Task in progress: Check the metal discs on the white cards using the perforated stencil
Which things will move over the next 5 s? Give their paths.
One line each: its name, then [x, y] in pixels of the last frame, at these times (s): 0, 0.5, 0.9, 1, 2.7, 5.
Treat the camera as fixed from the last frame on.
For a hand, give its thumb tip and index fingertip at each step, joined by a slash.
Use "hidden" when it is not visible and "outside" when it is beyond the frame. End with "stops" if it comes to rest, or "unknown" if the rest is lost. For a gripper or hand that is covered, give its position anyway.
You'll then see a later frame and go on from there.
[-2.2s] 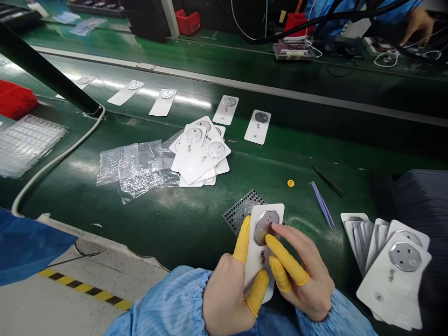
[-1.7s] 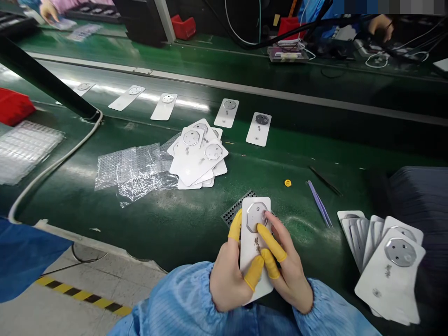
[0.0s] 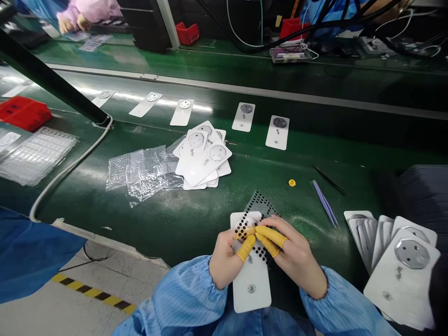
clear sheet with black dots (perforated stencil): [258, 224] [228, 224] [243, 222] [251, 226] [275, 236] [275, 236]
white card with metal disc: [250, 263] [213, 242] [200, 244] [195, 248] [431, 269] [424, 263]
white card with metal disc: [278, 132] [278, 132] [278, 132] [278, 132] [278, 132] [195, 153]
left hand: [258, 238]/[261, 242] [221, 230]/[217, 207] [210, 224]/[205, 203] [201, 226]/[193, 200] [303, 278]/[311, 251] [188, 162]/[180, 149]
right hand: [267, 240]/[259, 233] [267, 222]/[263, 221] [272, 242]/[259, 233] [277, 240]/[267, 230] [444, 255]/outside [308, 238]/[305, 222]

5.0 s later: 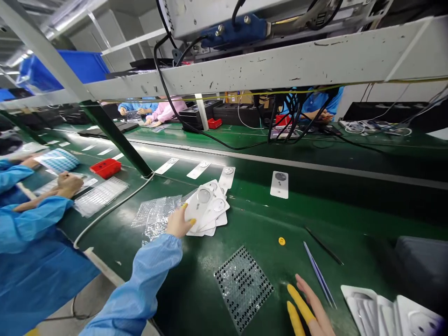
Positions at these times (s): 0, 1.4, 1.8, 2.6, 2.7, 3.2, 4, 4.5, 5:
clear sheet with black dots (perforated stencil): [243, 287] [247, 270] [243, 286] [243, 275] [239, 276] [224, 262] [224, 262] [224, 262] [239, 287]
white card with metal disc: [197, 205] [196, 215] stops
white card with metal disc: [280, 184] [214, 222] [237, 281] [240, 285] [228, 272] [240, 303] [241, 308] [237, 300] [188, 266]
left hand: [193, 211]/[190, 200] [216, 232]/[220, 227] [242, 293]/[244, 289] [246, 295]/[245, 301] [230, 285]/[231, 279] [234, 320]/[230, 274] outside/[239, 295] [239, 288]/[243, 280] [196, 251]/[191, 234]
right hand: [300, 315]/[293, 289] [267, 284]/[265, 278] [264, 280]/[270, 267] [247, 296]/[243, 291] [250, 292]/[246, 288] [251, 297]/[249, 282] [248, 326]/[236, 296] [249, 302]/[250, 277] [255, 292]/[252, 275]

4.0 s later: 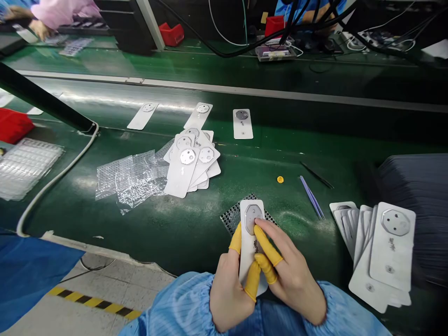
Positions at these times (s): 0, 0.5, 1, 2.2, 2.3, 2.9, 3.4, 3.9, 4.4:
clear sheet with black dots (perforated stencil): [234, 216] [234, 216] [246, 227] [240, 216] stops
white card with metal disc: [253, 245] [250, 242] [188, 224] [212, 232] [234, 242] [255, 259] [255, 263] [262, 263] [283, 274]
left hand: [258, 269]/[250, 235] [257, 236]/[255, 225] [194, 209]/[181, 192] [210, 223]/[187, 194] [230, 236]/[220, 210] [255, 257]/[254, 262] [255, 255]/[249, 268] [273, 255]/[271, 236] [319, 258]/[302, 249]
right hand: [265, 259]/[252, 242] [264, 242]/[264, 221] [261, 227]/[257, 215] [259, 225]/[257, 222] [260, 231]/[259, 226] [274, 254]/[259, 236] [268, 264]/[259, 237] [280, 256]/[279, 234] [302, 257]/[316, 235]

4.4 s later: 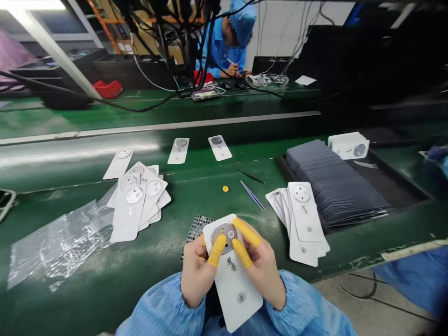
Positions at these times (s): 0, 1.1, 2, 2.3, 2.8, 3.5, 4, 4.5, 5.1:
clear sheet with black dots (perforated stencil): [198, 231] [198, 231] [215, 242] [212, 240] [208, 242] [182, 233] [182, 233] [182, 233] [197, 237]
white card with metal disc: [232, 271] [306, 210] stops
white card with metal disc: [220, 147] [229, 148] [203, 273] [210, 268] [193, 259] [215, 263] [219, 269] [218, 274] [218, 262]
left hand: [235, 240]/[232, 240] [227, 132]/[223, 128] [200, 240]/[206, 239] [205, 244]/[212, 243] [188, 243]/[190, 234] [204, 262]/[203, 243] [207, 267]/[205, 261] [207, 273]/[206, 256] [202, 259]/[189, 221]
right hand: [237, 247]/[236, 224] [291, 240]/[285, 221] [220, 228]/[216, 218] [214, 243]/[204, 238] [217, 234]/[212, 232] [213, 249]/[200, 237] [218, 262]/[203, 243] [220, 275]/[199, 253] [218, 267]/[204, 243]

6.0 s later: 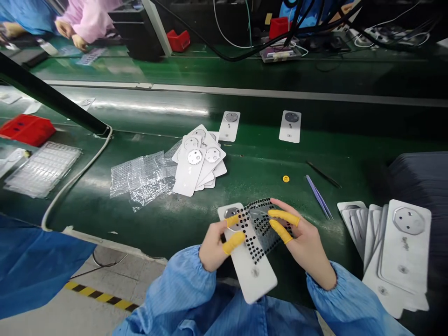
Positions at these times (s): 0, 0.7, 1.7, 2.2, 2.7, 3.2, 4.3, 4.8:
clear sheet with black dots (perforated stencil): [258, 229] [255, 226] [243, 214] [243, 214] [243, 214] [243, 214] [243, 214] [253, 218]
white card with metal disc: [247, 252] [249, 251] [262, 262] [269, 268] [273, 269] [288, 263] [409, 237] [412, 238]
white card with metal disc: [290, 126] [290, 126] [290, 126] [290, 126] [290, 126] [290, 126] [290, 126] [357, 125]
left hand: [243, 229]/[246, 220] [251, 238]/[254, 232] [265, 256]/[258, 242] [273, 267]/[270, 250] [277, 265]/[267, 247] [294, 242]/[290, 224] [377, 152]/[368, 136] [344, 113]/[340, 107]
right hand: [273, 223]/[268, 213] [263, 224]/[259, 223] [276, 257]/[258, 246] [281, 268]/[275, 243] [279, 266]/[268, 234] [293, 253]/[298, 232] [395, 254]/[418, 235] unknown

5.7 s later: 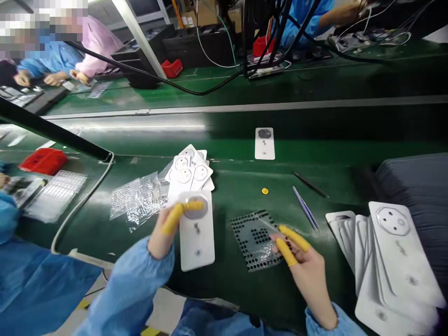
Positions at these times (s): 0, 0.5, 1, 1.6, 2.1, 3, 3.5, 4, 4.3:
clear sheet with black dots (perforated stencil): [257, 241] [238, 252] [241, 245] [247, 240] [247, 240] [247, 240] [252, 239] [254, 233] [248, 236]
white card with metal disc: [196, 231] [245, 280] [253, 283] [212, 243] [254, 265] [209, 238] [250, 265] [257, 265] [257, 268]
left hand: [188, 200]/[200, 201] [239, 253]/[242, 251] [245, 259]/[249, 253] [201, 233]/[189, 208] [238, 262]/[245, 244] [202, 228]/[202, 217] [244, 249]/[244, 238] [251, 250]/[250, 244] [250, 254]/[252, 247]
right hand: [278, 243]/[276, 230] [259, 257]/[255, 245] [260, 262]/[240, 248] [255, 239]/[251, 235] [257, 268]/[244, 251] [260, 245]/[260, 224] [267, 239]/[265, 228] [262, 249]/[255, 240] [256, 258]/[246, 251]

